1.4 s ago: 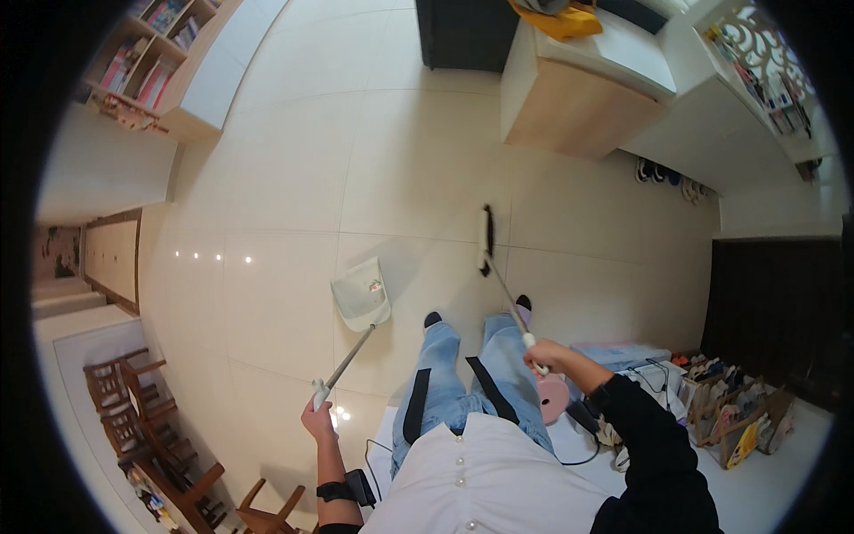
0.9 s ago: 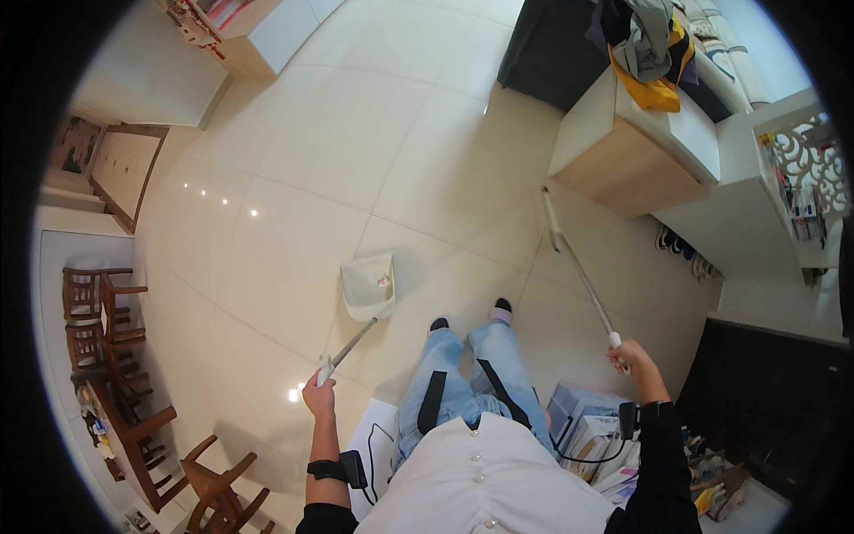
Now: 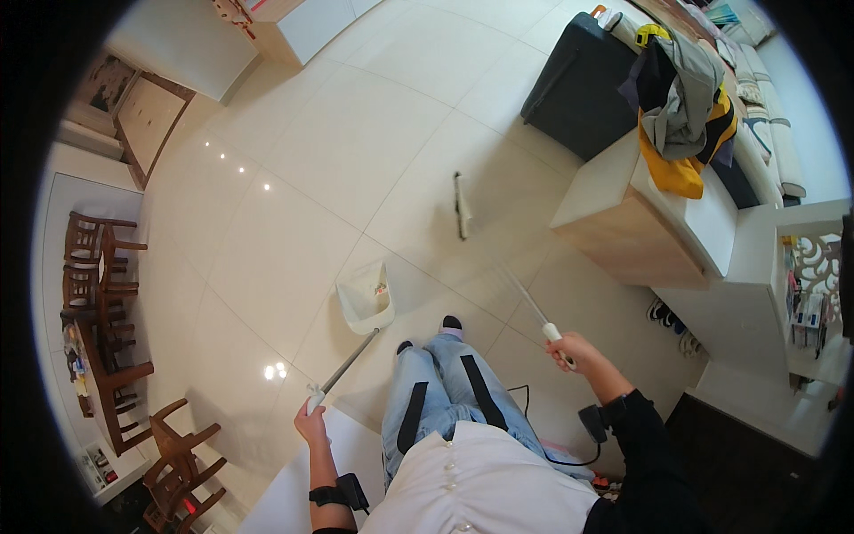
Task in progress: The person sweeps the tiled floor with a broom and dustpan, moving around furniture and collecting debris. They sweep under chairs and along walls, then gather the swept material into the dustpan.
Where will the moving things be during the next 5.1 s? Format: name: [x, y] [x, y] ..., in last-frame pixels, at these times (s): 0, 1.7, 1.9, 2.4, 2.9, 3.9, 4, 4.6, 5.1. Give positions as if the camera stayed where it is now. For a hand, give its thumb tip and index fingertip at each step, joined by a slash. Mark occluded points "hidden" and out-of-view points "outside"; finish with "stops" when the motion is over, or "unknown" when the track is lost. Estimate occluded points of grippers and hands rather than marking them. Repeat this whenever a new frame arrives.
white long-handled broom with black bristles: [491, 254] [422, 145] [373, 155] [427, 87] [367, 121] [333, 157] [328, 158] [413, 210] [298, 238]
cream long-handled dustpan: [366, 304] [333, 242] [338, 250] [366, 282] [401, 280] [477, 284] [478, 282] [473, 293] [404, 331]
left hand: [322, 410]/[313, 398] [356, 359]/[352, 359] [368, 365]/[367, 367] [436, 347]/[428, 352] [531, 294]/[528, 301] [591, 255]/[592, 256] [592, 253]/[594, 253] [589, 256]/[590, 262] [515, 337]/[516, 338]
right hand: [551, 349]/[553, 349] [493, 178]/[500, 175] [443, 168]/[449, 165] [492, 88]/[495, 84] [422, 81]/[436, 83] [337, 90]/[339, 95] [331, 94]/[332, 99] [394, 154]/[396, 154] [293, 171]/[301, 172]

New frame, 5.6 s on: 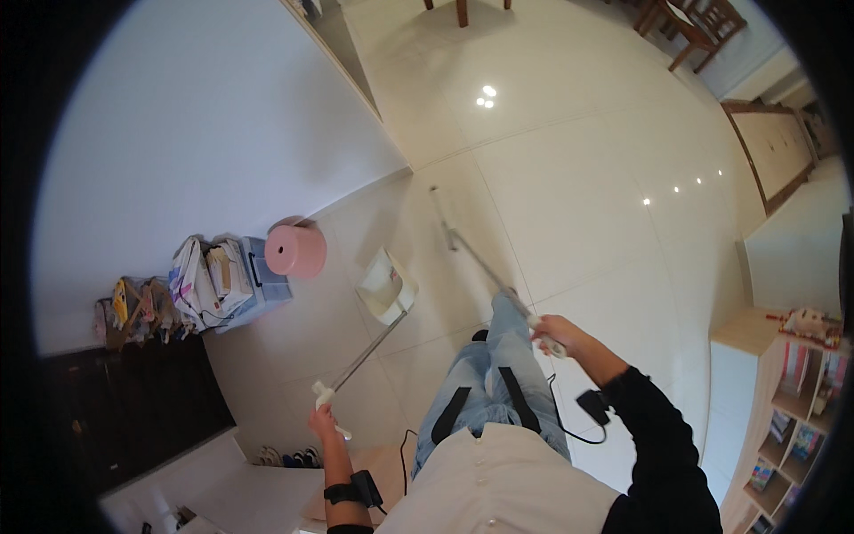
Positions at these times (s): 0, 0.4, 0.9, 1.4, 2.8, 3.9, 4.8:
white long-handled broom with black bristles: [475, 258] [452, 211] [564, 189] [519, 110] [607, 177] [626, 389] [573, 355]
cream long-handled dustpan: [388, 294] [383, 291] [440, 237] [470, 170] [530, 171] [585, 226] [575, 203]
left hand: [327, 405]/[325, 406] [351, 400]/[340, 387] [361, 336]/[355, 326] [375, 233]/[371, 219] [426, 145]/[435, 136] [526, 151]/[537, 152] [526, 125]/[537, 131]
right hand: [532, 334]/[531, 333] [503, 226]/[501, 232] [611, 245]/[604, 247] [538, 165]/[534, 167] [581, 240]/[577, 246] [571, 427]/[564, 432] [475, 419]/[471, 419]

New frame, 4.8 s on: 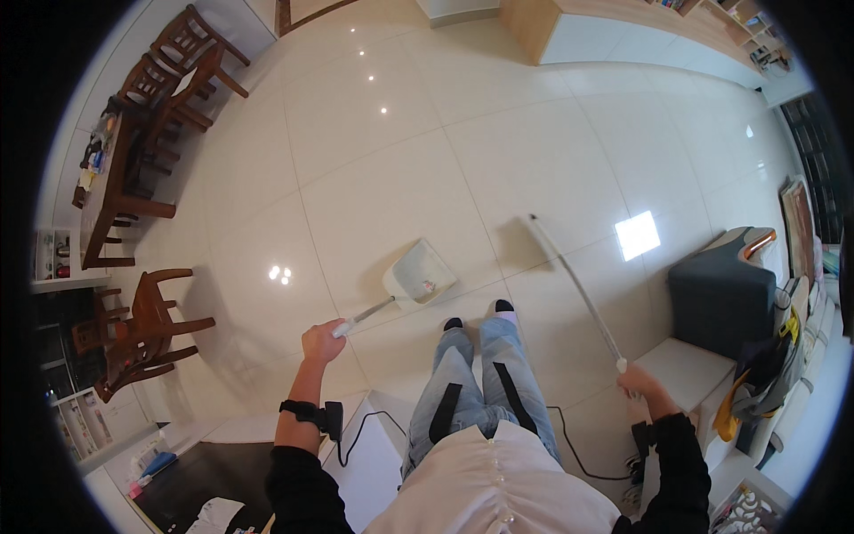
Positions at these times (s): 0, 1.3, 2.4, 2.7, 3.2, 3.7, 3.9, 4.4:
white long-handled broom with black bristles: [571, 274] [472, 319] [712, 192] [742, 191] [764, 151] [772, 133] [777, 134] [786, 126]
left hand: [339, 336]/[343, 322] [313, 353]/[313, 339] [544, 158]/[539, 162] [641, 96]/[638, 98] [668, 102]/[667, 105] [713, 75]/[711, 76] [737, 84]/[736, 85] [739, 77]/[738, 78]
right hand: [622, 380]/[622, 383] [552, 381]/[553, 382] [713, 245]/[711, 249] [741, 225]/[741, 226] [768, 174]/[768, 175] [779, 154]/[777, 154] [782, 150]/[780, 150] [789, 142]/[789, 142]

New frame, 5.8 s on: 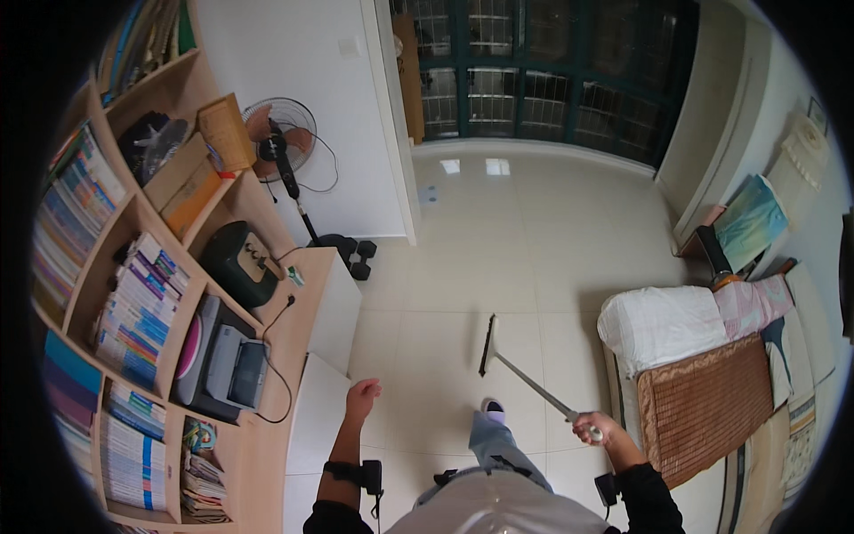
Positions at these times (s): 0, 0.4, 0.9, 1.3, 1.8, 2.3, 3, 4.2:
white long-handled broom with black bristles: [520, 375] [495, 251] [467, 189] [469, 178] [520, 159] [482, 130] [461, 118] [479, 128]
left hand: [374, 388]/[376, 383] [378, 350]/[379, 348] [404, 213]/[404, 213] [435, 192]/[434, 194] [448, 161]/[448, 163] [419, 87]/[411, 76] [354, 67]/[346, 62] [436, 131]/[435, 133]
right hand: [577, 421]/[577, 423] [537, 270]/[539, 272] [492, 198]/[496, 198] [492, 177]/[494, 179] [541, 164]/[541, 164] [509, 133]/[509, 135] [488, 116]/[489, 116] [500, 130]/[500, 130]

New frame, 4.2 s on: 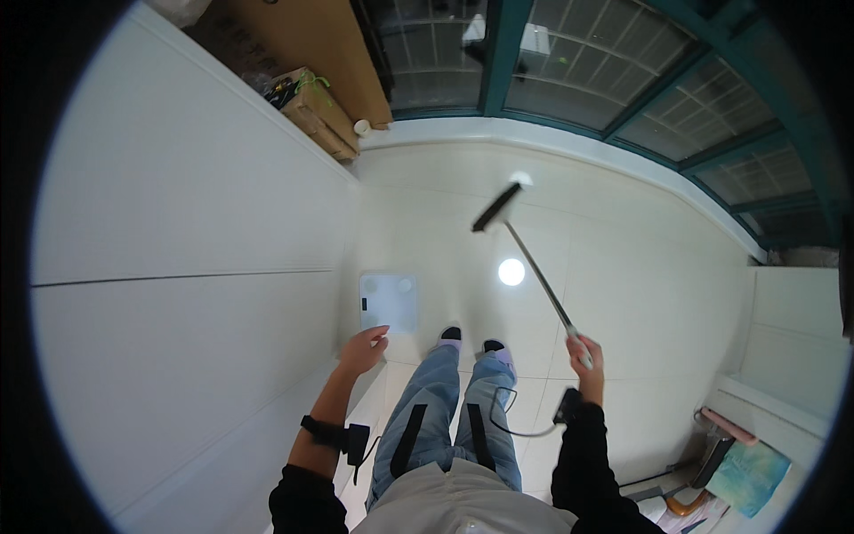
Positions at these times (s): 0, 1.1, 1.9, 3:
white long-handled broom with black bristles: [526, 255] [501, 153] [510, 168] [582, 272]
left hand: [385, 340]/[385, 329] [402, 236]/[403, 229] [440, 180]/[443, 177] [508, 216]/[513, 216]
right hand: [575, 352]/[575, 340] [538, 218]/[538, 220] [538, 225]/[536, 229] [539, 332]/[535, 330]

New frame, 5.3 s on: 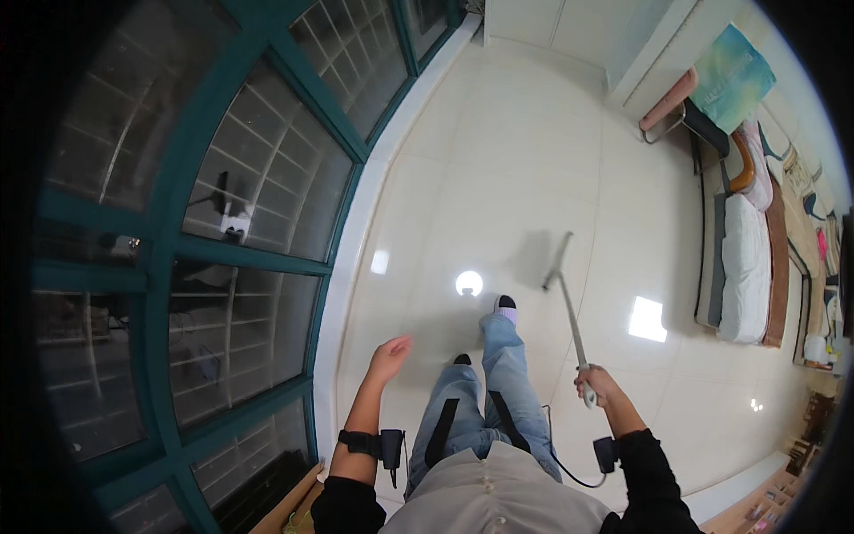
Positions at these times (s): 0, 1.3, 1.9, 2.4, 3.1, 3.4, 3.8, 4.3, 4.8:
white long-handled broom with black bristles: [568, 306] [615, 238] [466, 121] [546, 121] [498, 52] [497, 37] [561, 56] [612, 124] [549, 35]
left hand: [407, 348]/[409, 337] [475, 240]/[474, 234] [408, 173]/[408, 170] [421, 115]/[421, 118] [434, 83]/[435, 86] [419, 59]/[420, 62] [449, 49]/[449, 53] [485, 45]/[486, 50] [450, 45]/[450, 49]
right hand: [580, 376]/[577, 373] [655, 299]/[648, 300] [503, 160]/[497, 156] [589, 170]/[581, 172] [530, 84]/[529, 86] [516, 51]/[514, 52] [586, 86]/[580, 85] [606, 141]/[606, 140] [543, 54]/[538, 56]

